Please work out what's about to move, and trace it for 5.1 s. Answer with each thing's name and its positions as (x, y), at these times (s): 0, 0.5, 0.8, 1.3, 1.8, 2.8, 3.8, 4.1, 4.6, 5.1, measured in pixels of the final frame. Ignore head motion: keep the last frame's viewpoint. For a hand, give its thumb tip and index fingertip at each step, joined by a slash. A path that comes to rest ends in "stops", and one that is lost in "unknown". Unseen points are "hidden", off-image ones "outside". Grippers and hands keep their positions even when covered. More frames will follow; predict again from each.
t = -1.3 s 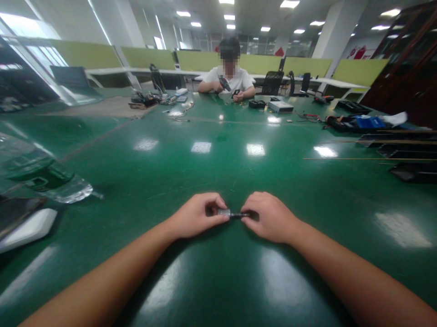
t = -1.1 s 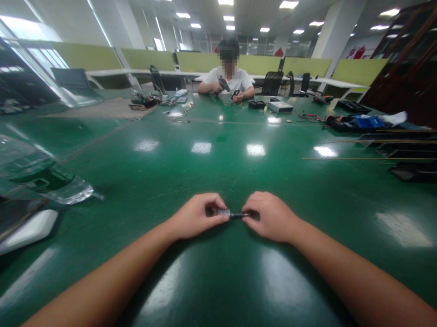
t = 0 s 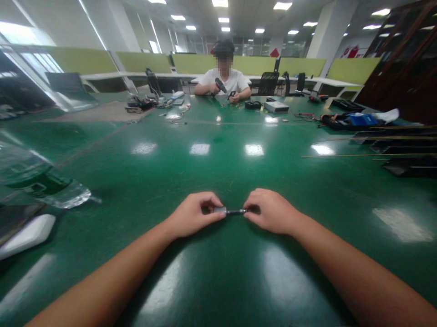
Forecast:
small black cap: (251, 210) (234, 214) (235, 213) (238, 214) (238, 214) (243, 215) (245, 213) (247, 213) (250, 211) (252, 210)
right hand: (245, 215)/(243, 214) (230, 219)/(231, 217) (231, 219)/(231, 217) (235, 220)/(231, 213) (234, 219)/(233, 216) (238, 219)/(237, 217) (242, 218)/(240, 216) (242, 217)/(241, 215) (245, 216)/(243, 216) (248, 215)/(245, 214)

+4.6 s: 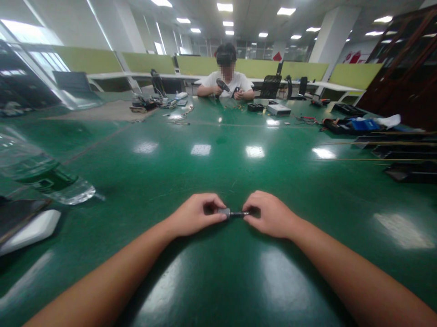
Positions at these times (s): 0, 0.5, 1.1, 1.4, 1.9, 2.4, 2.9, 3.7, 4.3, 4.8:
small black cap: (251, 212) (254, 210) (259, 209) (257, 211) (240, 212) (239, 214) stops
right hand: (247, 217)/(244, 216) (249, 215)/(247, 214) (258, 212)/(256, 211) (254, 215)/(251, 214) (236, 217)/(235, 215) (234, 219)/(233, 216) (235, 219)/(234, 217) (235, 220)/(235, 218) stops

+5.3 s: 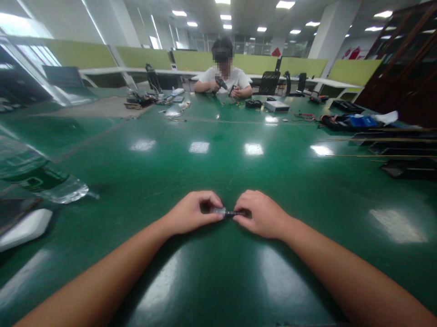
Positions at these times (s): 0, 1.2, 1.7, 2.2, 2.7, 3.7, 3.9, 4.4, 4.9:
small black cap: (240, 213) (245, 213) (248, 212) (253, 210) (248, 211) (235, 213) (235, 212) (237, 212) (239, 213)
right hand: (236, 218)/(237, 216) (240, 218)/(240, 217) (243, 217)/(241, 216) (250, 215)/(249, 214) (240, 216)/(239, 215) (230, 218)/(231, 215) (230, 218)/(231, 215) (232, 218)/(232, 216) (234, 219)/(234, 217)

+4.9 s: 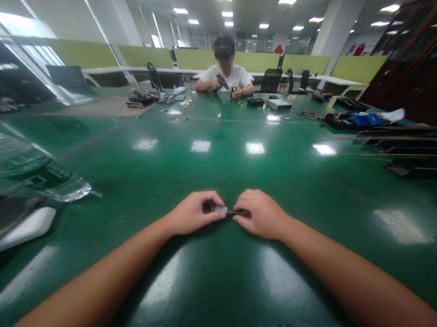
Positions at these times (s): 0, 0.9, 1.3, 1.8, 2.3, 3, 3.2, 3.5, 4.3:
small black cap: (240, 213) (243, 214) (245, 211) (249, 210) (250, 210) (253, 208) (254, 208) (257, 206) (238, 211)
right hand: (236, 218)/(236, 216) (238, 218)/(239, 217) (241, 216)/(240, 215) (244, 214)/(242, 214) (245, 214)/(244, 213) (249, 213)/(246, 212) (250, 213)/(247, 212) (257, 210)/(254, 209) (234, 216)/(233, 214)

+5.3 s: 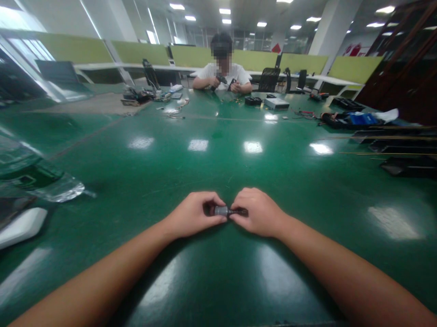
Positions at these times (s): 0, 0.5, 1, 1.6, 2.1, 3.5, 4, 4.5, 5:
small black cap: (237, 211) (238, 211) (239, 212) (242, 212) (243, 211) (249, 210) (250, 211) (252, 208) (257, 207)
right hand: (232, 216)/(234, 214) (234, 217)/(235, 214) (235, 217)/(236, 215) (237, 217)/(238, 215) (238, 216)/(238, 215) (243, 215)/(243, 214) (244, 215)/(244, 214) (247, 214)/(246, 212) (252, 213)/(252, 211)

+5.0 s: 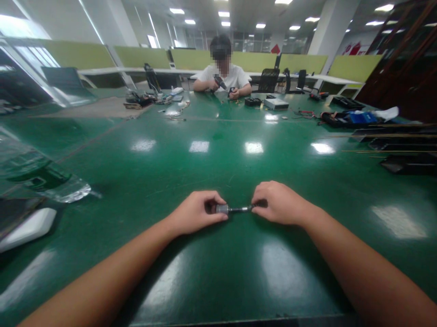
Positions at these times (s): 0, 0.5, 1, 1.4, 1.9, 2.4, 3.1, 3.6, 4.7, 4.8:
small black cap: (257, 205) (240, 209) (237, 209) (238, 209) (238, 211) (239, 210) (241, 210) (244, 209) (250, 208) (251, 208)
left hand: (227, 218)/(225, 211) (227, 217)/(225, 209) (227, 207)/(228, 207) (227, 215)/(227, 209) (226, 219)/(225, 211) stops
right hand: (253, 211)/(252, 209) (236, 213)/(236, 211) (232, 214)/(232, 212) (233, 215)/(233, 212) (233, 216)/(234, 214) (234, 216)/(235, 214) (237, 215)/(237, 214) (238, 215)/(239, 213) (244, 213)/(244, 212) (245, 213)/(245, 211)

